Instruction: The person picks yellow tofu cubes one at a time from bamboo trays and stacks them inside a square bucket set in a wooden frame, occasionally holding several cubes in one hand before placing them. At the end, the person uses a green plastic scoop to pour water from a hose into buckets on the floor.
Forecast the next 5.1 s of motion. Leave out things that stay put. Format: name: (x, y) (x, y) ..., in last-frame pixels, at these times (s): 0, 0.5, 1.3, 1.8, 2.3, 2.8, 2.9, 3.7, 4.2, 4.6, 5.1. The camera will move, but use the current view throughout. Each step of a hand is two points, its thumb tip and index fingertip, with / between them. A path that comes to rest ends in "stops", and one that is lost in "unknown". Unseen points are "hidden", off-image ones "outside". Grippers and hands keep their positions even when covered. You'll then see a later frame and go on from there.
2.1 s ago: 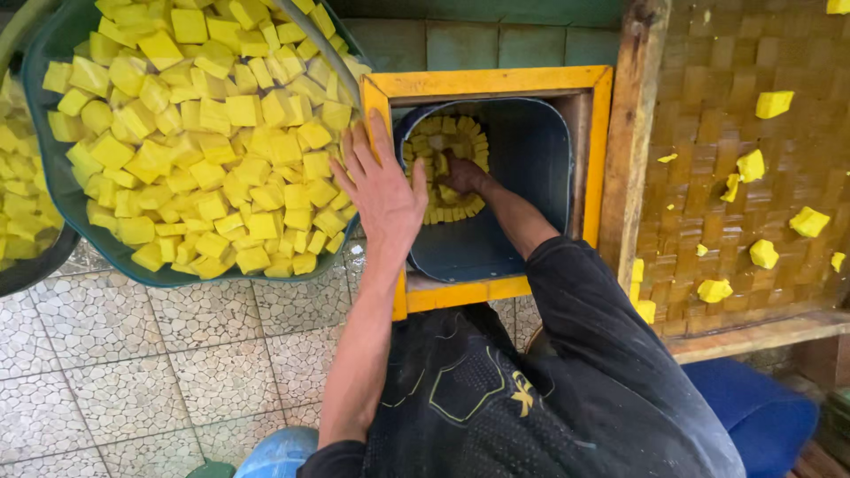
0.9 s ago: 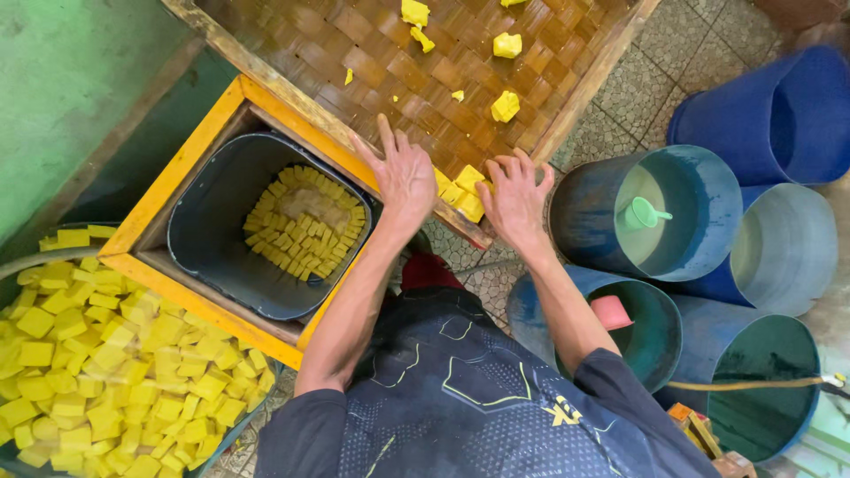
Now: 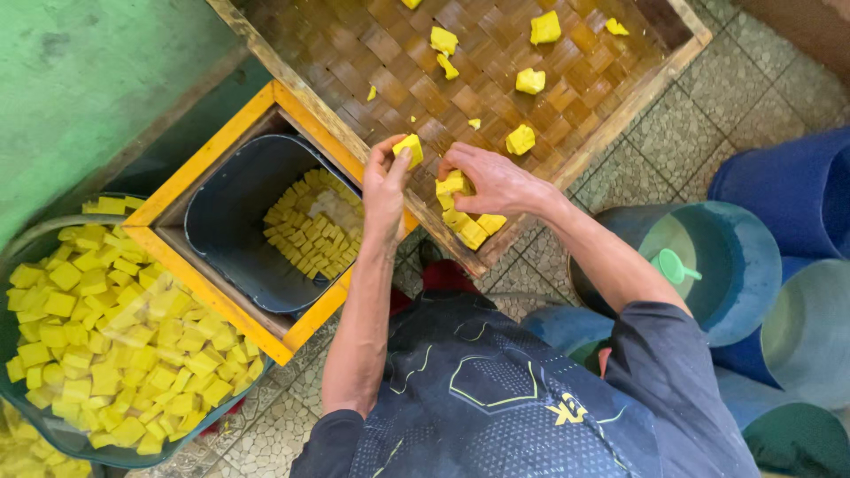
small stack of yellow tofu cubes: (430, 170) (321, 173) (299, 216) hidden hidden hidden hidden hidden hidden hidden hidden
small stack of yellow tofu cubes: (471, 232) (471, 232) (471, 232) (471, 232) (471, 232) (471, 232) (471, 232) (472, 231) (419, 159) (338, 189) (320, 216)
chipped yellow tofu cube: hidden hidden hidden (489, 224) (489, 224) (489, 220) (487, 220) (497, 177) (494, 154) stops
left hand: (404, 151)/(403, 139) (281, 167)/(300, 130) (242, 251)/(177, 254) (303, 207)/(267, 186) (431, 198)/(421, 177) (409, 169)/(402, 151) (409, 166)/(406, 146) (457, 208)/(457, 196) (409, 165)/(407, 147) (324, 182)/(338, 157) (259, 273)/(188, 272)
right hand: (455, 200)/(444, 176) (317, 201)/(301, 142) (304, 224)/(282, 205) (429, 176)/(425, 165) (502, 212)/(506, 193) (487, 220)/(497, 209) (487, 222)/(498, 214) (496, 180)/(506, 157) (464, 231)/(465, 210) (343, 209)/(342, 150) (326, 234)/(320, 218)

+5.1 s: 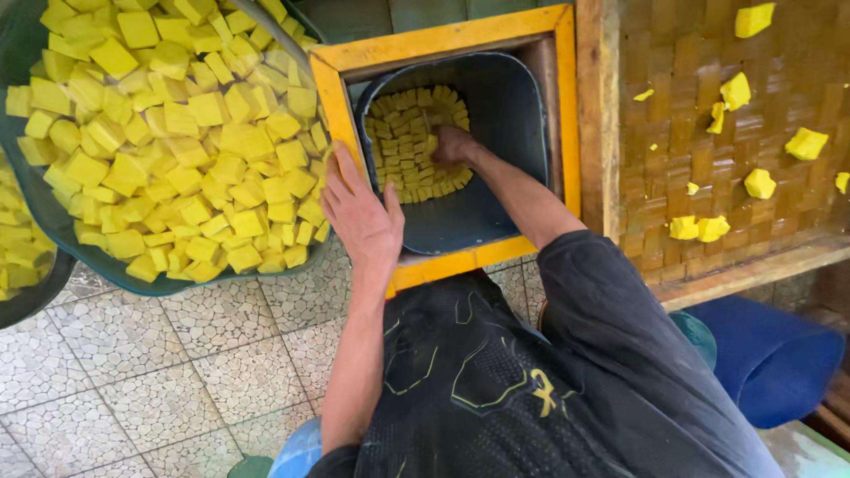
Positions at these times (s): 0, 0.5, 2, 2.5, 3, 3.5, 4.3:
small stack of yellow tofu cubes: (438, 143) (443, 175) hidden hidden hidden hidden hidden
handful of broken yellow tofu pieces: (732, 96) (732, 96) (732, 96) (732, 96) (732, 70) (658, 76) (617, 68)
yellow tofu cube: (806, 143) (806, 143) (806, 143) (798, 129) (781, 110) hidden hidden
yellow tofu cube: (754, 20) (754, 20) (754, 20) (754, 20) (754, 20) outside hidden
rough yellow tofu chunk: (760, 183) (760, 183) (741, 178) hidden hidden hidden hidden
left hand: (393, 187)/(335, 145) (399, 189)/(340, 149) (489, 189)/(475, 154) (651, 227)/(669, 223) (711, 90)/(721, 58) (662, 61)/(659, 35) (598, 25)/(614, 13)
right hand: (426, 162)/(424, 139) (439, 185)/(435, 169) (749, 160)/(779, 148) (750, 131)/(773, 112) (744, 116)/(759, 90) (712, 2)/outside outside

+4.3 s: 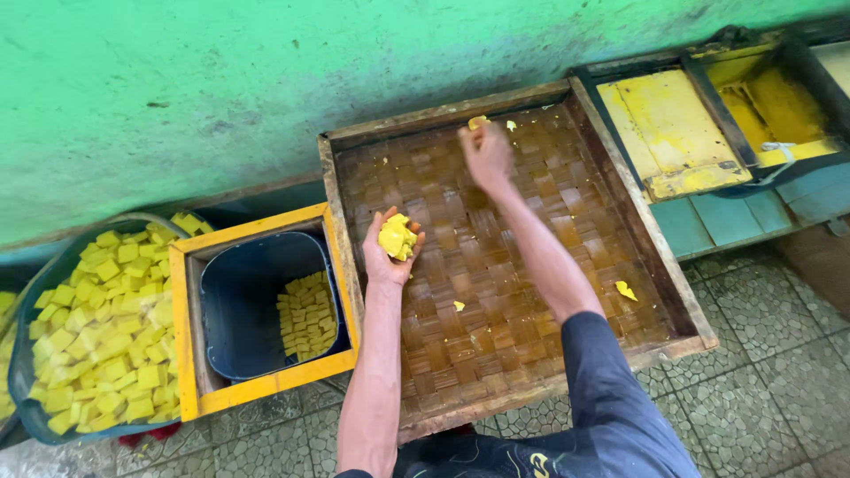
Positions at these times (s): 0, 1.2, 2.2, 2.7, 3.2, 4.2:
woven bamboo tray with wooden rim: (511, 255) (501, 253) hidden hidden outside outside
handful of broken yellow tofu pieces: (396, 238) (415, 242) (502, 234) (488, 309) (524, 405) (569, 469)
rough yellow tofu chunk: (477, 123) (472, 211) hidden hidden hidden hidden
left hand: (377, 216)/(394, 209) (424, 223)/(418, 216) (512, 226)/(513, 211) (481, 280)/(515, 280) (527, 385)/(552, 374) (568, 463)/(570, 459)
right hand: (460, 127)/(472, 122) (593, 163)/(628, 158) unknown

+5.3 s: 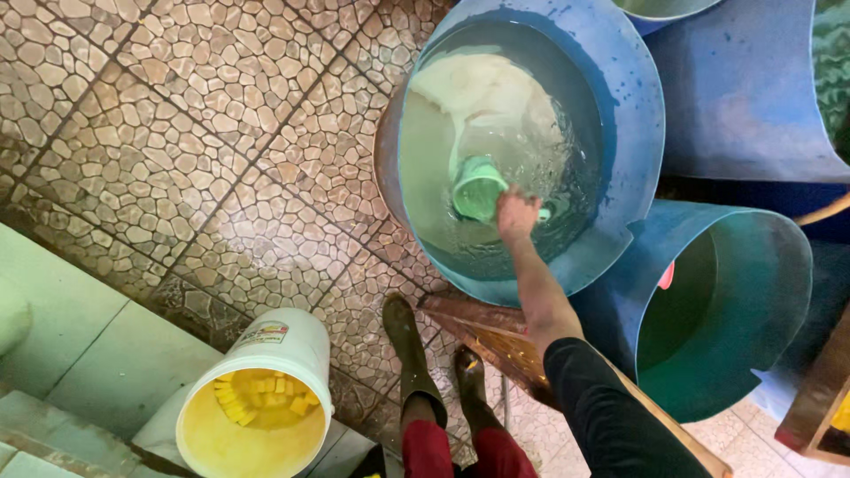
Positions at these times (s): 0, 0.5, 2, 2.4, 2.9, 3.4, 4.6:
woven bamboo tray with wooden rim: (511, 352) (511, 352) (511, 352) (511, 352) (511, 352) (511, 352) (530, 347)
green plastic scoop: (479, 191) (466, 233) (621, 475) (578, 180) (508, 234) outside (768, 298)
left hand: (377, 445)/(374, 437) outside outside outside outside outside outside
right hand: (496, 185)/(510, 171) (464, 251)/(467, 275) outside/(602, 462) (577, 254)/(588, 226) (537, 257)/(536, 268) outside (610, 427)/(643, 394)

